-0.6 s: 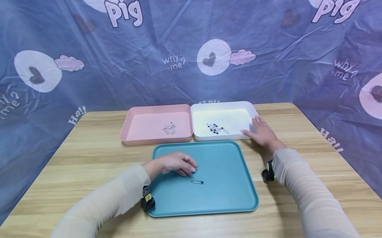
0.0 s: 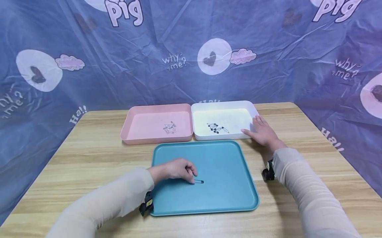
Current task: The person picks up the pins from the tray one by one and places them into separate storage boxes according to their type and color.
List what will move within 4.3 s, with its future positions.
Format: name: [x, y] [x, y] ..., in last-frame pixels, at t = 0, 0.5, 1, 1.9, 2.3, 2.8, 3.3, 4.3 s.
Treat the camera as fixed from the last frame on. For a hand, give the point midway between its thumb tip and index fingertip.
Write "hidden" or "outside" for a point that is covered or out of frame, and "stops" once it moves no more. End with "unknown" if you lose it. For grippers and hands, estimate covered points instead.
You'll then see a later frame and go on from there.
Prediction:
black safety pin: [199, 181] [199, 182] [199, 179] [207, 150] [214, 134] hidden hidden hidden
left hand: [199, 181] [198, 182] [197, 180] [208, 148] [214, 132] [218, 123] stops

